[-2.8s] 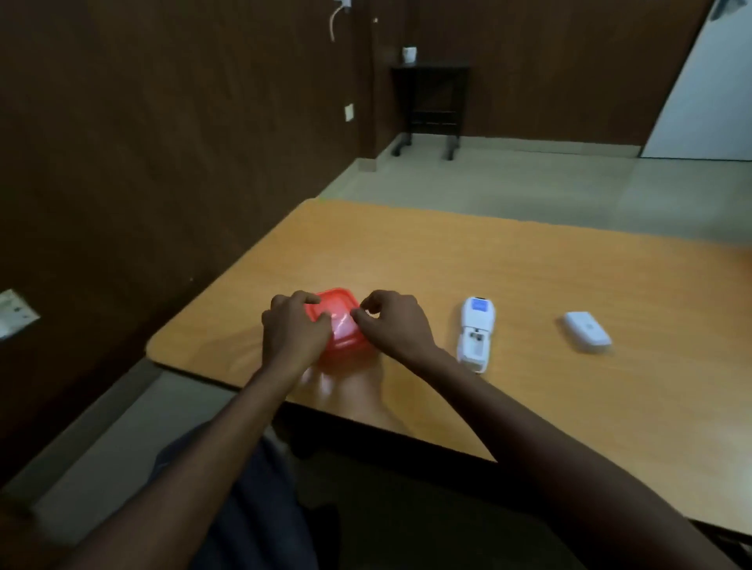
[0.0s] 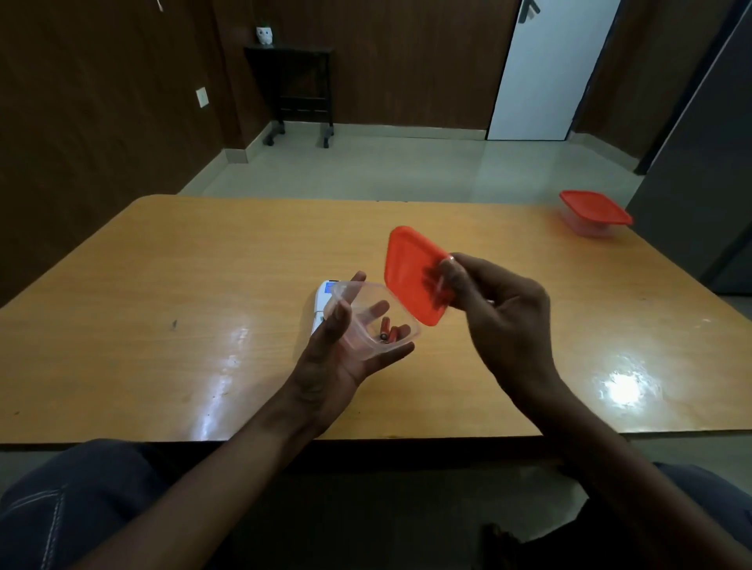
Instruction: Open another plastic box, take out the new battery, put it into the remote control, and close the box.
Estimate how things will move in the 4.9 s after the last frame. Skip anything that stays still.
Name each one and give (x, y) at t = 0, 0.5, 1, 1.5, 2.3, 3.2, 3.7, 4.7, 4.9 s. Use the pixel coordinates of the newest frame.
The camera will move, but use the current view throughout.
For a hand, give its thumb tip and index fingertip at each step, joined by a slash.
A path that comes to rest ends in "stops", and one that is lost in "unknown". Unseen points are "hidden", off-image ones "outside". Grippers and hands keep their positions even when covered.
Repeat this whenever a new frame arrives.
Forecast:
small red plastic lid: (417, 275) (497, 280) (472, 296) stops
small clear plastic box: (374, 319) (422, 342) (436, 358) (456, 357) (439, 364) stops
red battery: (384, 329) (415, 338) (424, 344) (454, 336) (375, 338) (367, 364) stops
red battery: (395, 335) (429, 340) (435, 345) (448, 347) (469, 349) hidden hidden (330, 312) (329, 315)
left hand: (367, 294)/(386, 274) (424, 359)/(393, 308) (449, 406)/(408, 331) (455, 397)/(425, 323) (366, 389)/(350, 367) (362, 391)/(346, 369) (362, 382)/(348, 365) (318, 351)/(305, 336) (317, 348)/(304, 318)
right hand: (445, 269)/(442, 247) (514, 315)/(502, 315) (470, 326)/(471, 332) (455, 330)/(460, 335) (374, 329)/(378, 322) (461, 347)/(464, 346) (403, 322)/(411, 324) (324, 325)/(331, 297) (316, 316)/(330, 298)

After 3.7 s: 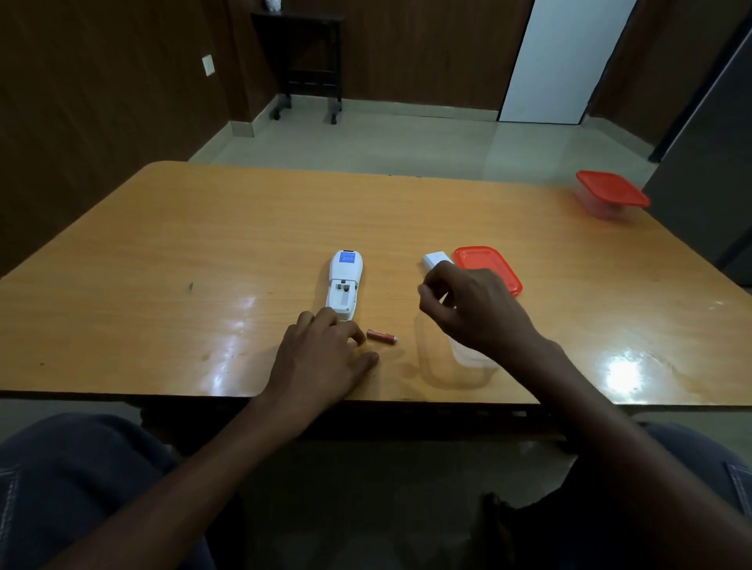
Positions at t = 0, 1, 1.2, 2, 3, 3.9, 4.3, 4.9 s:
white battery cover: (437, 261) (437, 261) (437, 261) (437, 261) (437, 261) (437, 261) (437, 261) (415, 267)
red battery: (382, 337) (382, 337) (382, 337) (382, 337) (341, 280) (336, 284) (335, 298) (336, 294)
red battery: hidden (348, 278) (347, 281) (341, 292) stops
left hand: (378, 347)/(364, 331) (336, 316)/(321, 301) (335, 312)/(321, 284) (331, 312)/(327, 291) (334, 311)/(328, 291) stops
right hand: (422, 289)/(429, 291) (342, 291)/(347, 265) (334, 281)/(347, 266) (340, 295)/(343, 289) (351, 274)/(346, 266) (343, 272)/(346, 265) (334, 278)/(335, 277) (396, 270)/(391, 268)

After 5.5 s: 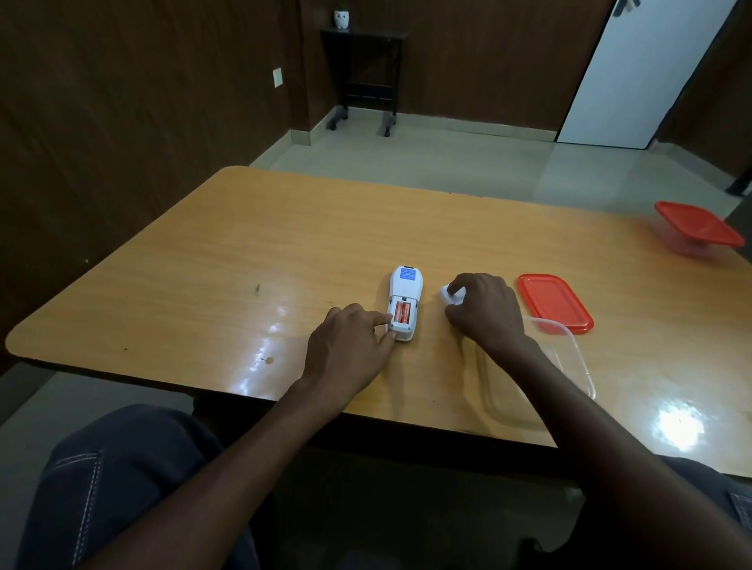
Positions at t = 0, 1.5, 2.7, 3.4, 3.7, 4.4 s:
white remote control: (404, 303) (426, 296) (425, 297) (420, 290) (443, 298) (472, 261)
white battery cover: (454, 295) (417, 327) (416, 328) hidden hidden hidden
left hand: (394, 326)/(391, 307) (417, 312)/(410, 281) (415, 300)/(423, 281) (406, 292)/(399, 272) (420, 301)/(420, 290) (417, 324)/(416, 313)
right hand: (453, 303)/(452, 293) (409, 361)/(438, 249) (408, 366)/(439, 248) (399, 357)/(436, 254) (426, 320)/(462, 265) (458, 264)/(481, 257)

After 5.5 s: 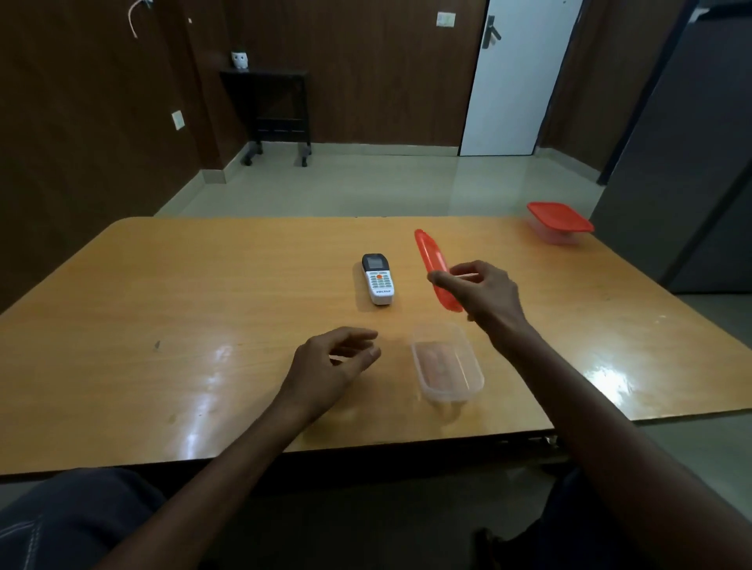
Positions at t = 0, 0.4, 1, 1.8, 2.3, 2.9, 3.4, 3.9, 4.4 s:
small red plastic lid: (437, 269) (405, 332) (388, 345) (373, 341) (369, 355) (363, 322) (374, 309) (349, 344) (140, 341)
small clear plastic box: (447, 365) (447, 365) (403, 373) (381, 337) (365, 311) hidden hidden hidden hidden
left hand: (376, 345)/(376, 328) (390, 340)/(375, 318) (376, 346)/(363, 334) (354, 349)/(339, 330) (359, 333)/(346, 310) (338, 320)/(325, 312) (359, 344)/(340, 332) (326, 327)/(312, 321) (104, 345)/(107, 330)
right hand: (430, 272)/(451, 272) (436, 325)/(423, 344) (429, 353)/(425, 335) (404, 337)/(406, 319) (403, 331)/(404, 316) (390, 350)/(403, 340) (387, 348)/(407, 328) (373, 339)/(385, 335) (184, 338)/(190, 337)

